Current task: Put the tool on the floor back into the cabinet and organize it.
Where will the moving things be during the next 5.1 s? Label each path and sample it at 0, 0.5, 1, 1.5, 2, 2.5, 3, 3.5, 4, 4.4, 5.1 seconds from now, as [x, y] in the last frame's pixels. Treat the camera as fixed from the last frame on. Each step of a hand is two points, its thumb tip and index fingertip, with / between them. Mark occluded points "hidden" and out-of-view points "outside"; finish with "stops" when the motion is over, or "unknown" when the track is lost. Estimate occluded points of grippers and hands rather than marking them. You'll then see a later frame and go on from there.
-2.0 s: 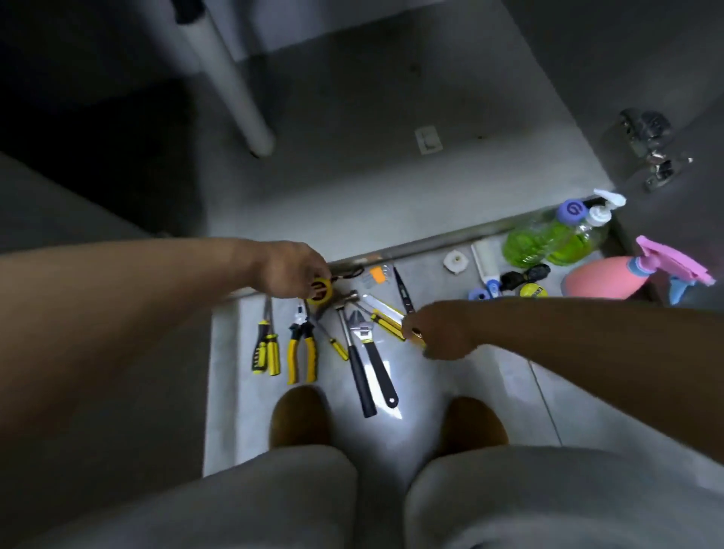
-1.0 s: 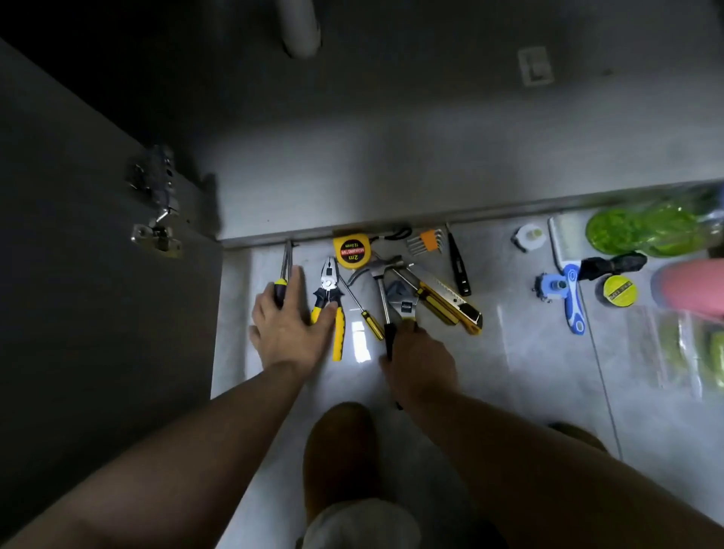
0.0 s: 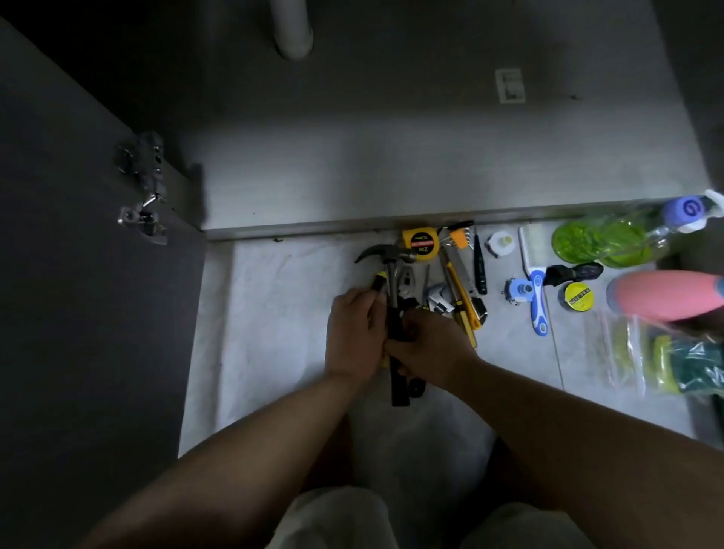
claw hammer with black grip: [395, 323] [278, 304] [242, 305] [258, 304] [259, 275] [259, 303] stops
adjustable wrench: [437, 301] [437, 301] [437, 301] [428, 335] [433, 340] [399, 318] [290, 304] [292, 302] [291, 306] [291, 279] [274, 280]
yellow-handled pliers: [406, 283] [393, 318] [393, 318] [393, 318] [393, 318] [393, 318] [393, 318] [388, 316] [400, 324] [360, 307] [319, 308]
screwdriver with thick black and yellow grip: [379, 281] [351, 273] [351, 273] [351, 273] [351, 273] [351, 273] [351, 273] [351, 273] [356, 272] [378, 291] [378, 291]
long yellow-handled screwdriver: [374, 288] [380, 304] stops
left hand: [379, 298]/[384, 302] [277, 305]/[287, 302] [238, 308]/[238, 299] [255, 305]/[251, 289] [284, 305]/[268, 289] [401, 324]/[404, 328] [284, 314]/[296, 310] [297, 324]/[288, 305] [351, 305]/[355, 267] [315, 318]/[315, 289] [303, 309]/[295, 285]
right hand: [384, 342]/[392, 340] [385, 346]/[398, 330] [380, 348]/[418, 312] [396, 324]/[411, 331] [421, 353]/[434, 351] [386, 341]/[399, 329] [392, 339]/[407, 321] [361, 343]/[408, 323] [366, 352]/[411, 337] [347, 343]/[374, 312] [326, 341]/[336, 306]

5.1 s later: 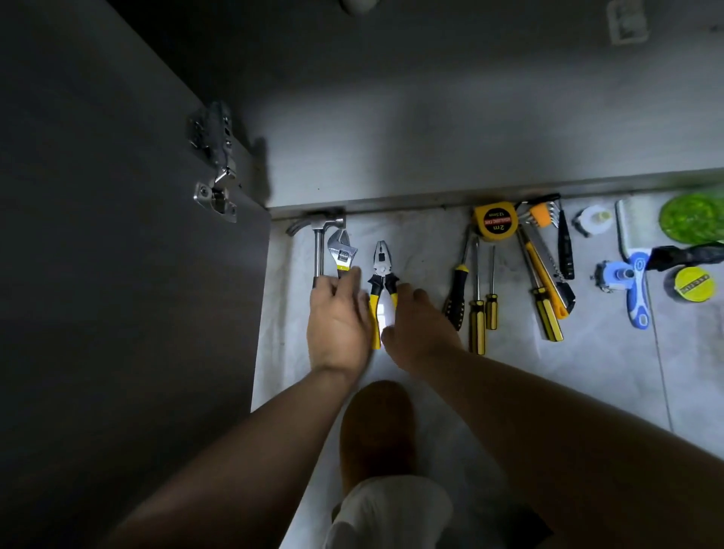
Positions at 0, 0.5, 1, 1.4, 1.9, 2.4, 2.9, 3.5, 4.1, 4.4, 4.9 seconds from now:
adjustable wrench: [343, 260] [365, 286] stops
yellow-handled pliers: [384, 291] [380, 277] [376, 262] [379, 288] stops
screwdriver with thick black and yellow grip: [458, 283] [465, 286] [431, 295] [440, 291] [418, 286] stops
long yellow-handled screwdriver: [477, 303] [477, 303] [477, 303] [497, 304] [439, 293] [437, 263] [444, 322] stops
long yellow-handled screwdriver: [541, 297] [541, 297] [541, 297] [541, 297] [541, 297] [538, 283] [499, 301] [452, 289] [457, 295] [459, 294] [454, 289]
small yellow-handled screwdriver: [492, 294] [492, 294] [492, 294] [492, 294] [492, 294] [492, 294] [492, 294] [506, 299] [493, 303] [485, 303] [482, 301]
left hand: [365, 291]/[357, 265] [403, 315]/[388, 261] [401, 308]/[396, 275] [442, 325]/[432, 291] [418, 327]/[413, 290] [449, 320]/[452, 292] [501, 322]/[490, 313] [458, 318]/[442, 313] [428, 316]/[434, 292] [448, 309]/[456, 277] [460, 330]/[467, 286]
right hand: [389, 326]/[398, 289] [455, 326]/[446, 298] [427, 346]/[407, 308] [476, 337]/[489, 324] [435, 329]/[442, 319] [540, 305]/[556, 295] [492, 340]/[503, 346] [474, 331]/[475, 313] [478, 339]/[474, 316] [475, 340]/[469, 319] [482, 325]/[472, 310]

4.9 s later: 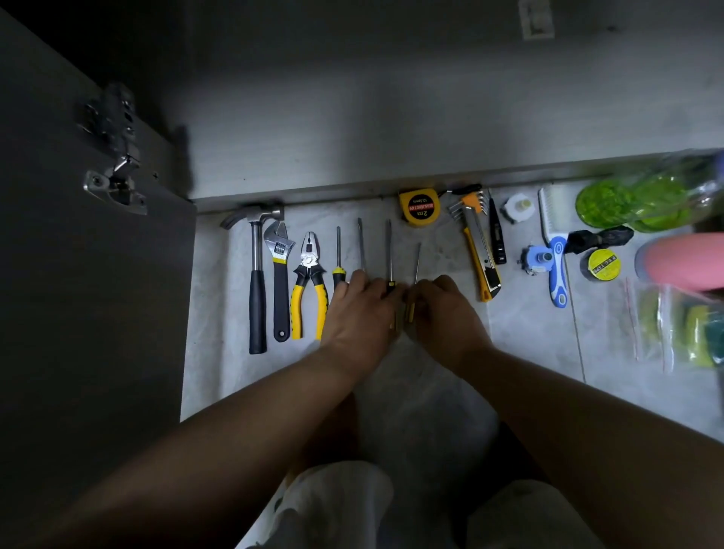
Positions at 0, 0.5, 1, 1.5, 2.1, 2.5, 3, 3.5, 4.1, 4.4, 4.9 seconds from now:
claw hammer with black grip: [257, 278] [257, 278] [257, 278] [257, 278] [257, 278] [257, 278] [257, 278] [257, 278] [255, 275] [255, 280] [276, 292]
long yellow-handled screwdriver: [390, 277] [399, 301] stops
yellow utility knife: [481, 258] [477, 265] [451, 290] [451, 298] stops
yellow tape measure: [420, 206] [429, 204] [441, 202] [440, 201] [509, 263] [492, 277] [484, 272] stops
hex key set in orange holder: [471, 201] [471, 201] [471, 201] [471, 201] [480, 201] [466, 201] [455, 205] [463, 207] stops
left hand: [397, 317]/[403, 274] [403, 255]/[436, 208] [446, 217]/[434, 196] [429, 230]/[447, 198] [444, 243]/[487, 208] [442, 248]/[467, 203] [436, 252]/[459, 219] [429, 261]/[464, 228] [263, 294]/[246, 277] [265, 309]/[247, 298] [280, 332]/[285, 323]
right hand: [417, 311]/[409, 297] [472, 305]/[468, 276] [468, 332]/[444, 298] [507, 318]/[488, 302] [498, 257]/[502, 258] [488, 285]/[499, 268] [493, 295]/[499, 262] [494, 330]/[486, 270] [382, 288]/[376, 274] [366, 298]/[354, 290] [321, 322]/[321, 307]

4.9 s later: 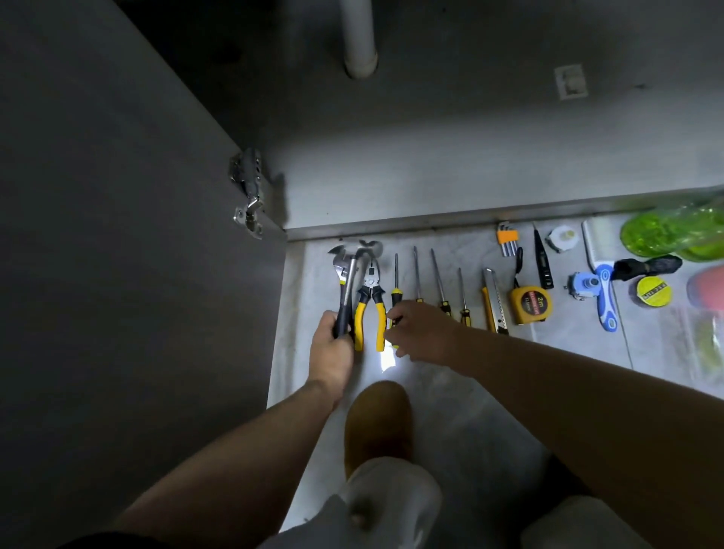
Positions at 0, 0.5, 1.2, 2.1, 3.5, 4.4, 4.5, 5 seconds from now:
claw hammer with black grip: [346, 306] [427, 295] [424, 300] outside [300, 134] [295, 137] stops
adjustable wrench: [343, 277] [348, 287] [341, 294] hidden [451, 156] [434, 142] [433, 140] [345, 133]
left hand: [347, 341]/[352, 333] [352, 295]/[355, 292] [338, 304]/[340, 300] outside [312, 161]/[301, 142] [382, 142]/[388, 155] [416, 130]/[431, 158] [350, 146]/[352, 146]
right hand: [386, 331]/[384, 320] [420, 288]/[417, 293] [416, 291]/[413, 296] outside [437, 177]/[430, 172] [414, 166]/[409, 156] [422, 163]/[405, 149] [446, 189]/[436, 174]

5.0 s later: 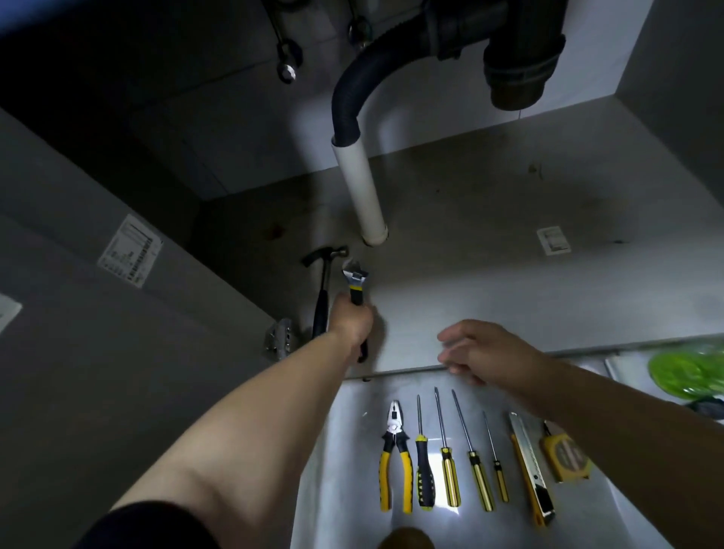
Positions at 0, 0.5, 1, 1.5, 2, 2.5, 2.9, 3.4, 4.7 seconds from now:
adjustable wrench: [358, 308] [342, 281] [342, 301] stops
yellow-handled pliers: [395, 452] [395, 452] [395, 452] [395, 443] [408, 398] [372, 295] [368, 300] stops
screwdriver with thick black and yellow grip: [423, 455] [423, 455] [423, 455] [423, 455] [423, 455] [423, 455] [423, 455] [430, 446] [401, 290]
long yellow-handled screwdriver: [446, 451] [446, 451] [446, 451] [446, 451] [446, 451] [446, 451] [446, 451] [441, 446] [419, 304]
left hand: [366, 308]/[367, 307] [348, 310]/[339, 287] [382, 376]/[384, 351] [417, 461]/[384, 441] [430, 419]/[410, 403] [385, 302]/[362, 302] [399, 322]/[379, 313] [436, 472]/[421, 462] [407, 305]/[405, 300]
right hand: [446, 355]/[437, 340] [445, 369]/[436, 361] [446, 379]/[438, 374] [457, 431]/[444, 420] [434, 428]/[426, 428] [464, 411]/[450, 403] [462, 443]/[453, 441] [453, 482]/[456, 477] [424, 326]/[438, 332]

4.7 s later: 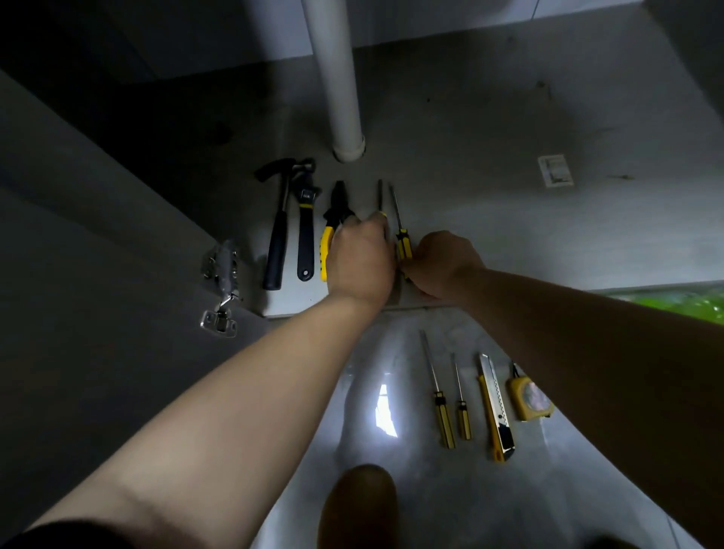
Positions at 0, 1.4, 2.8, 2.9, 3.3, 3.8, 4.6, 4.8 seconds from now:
screwdriver with thick black and yellow grip: [381, 213] [371, 228] stops
long yellow-handled screwdriver: [402, 232] [392, 222] [392, 222] [392, 222] [392, 222] [387, 224] stops
long yellow-handled screwdriver: [439, 395] [440, 398] [425, 217] [427, 220] [420, 224] [415, 225] [412, 229] [409, 227]
small yellow-handled screwdriver: [462, 404] [463, 406] [462, 247] [460, 245] [449, 236] [445, 217] [440, 237] [431, 238]
left hand: [385, 233]/[383, 227] [441, 418]/[444, 375] [436, 252]/[436, 238] [440, 251]/[437, 239] [418, 270]/[429, 241] [395, 272]/[403, 237] [408, 278]/[418, 237] [408, 272]/[413, 233]
right hand: [403, 259]/[418, 267] [476, 439]/[477, 416] [454, 258]/[462, 264] [457, 256]/[461, 260] [456, 251]/[463, 246] [433, 264]/[414, 244] [449, 263]/[446, 236] [441, 264]/[438, 237]

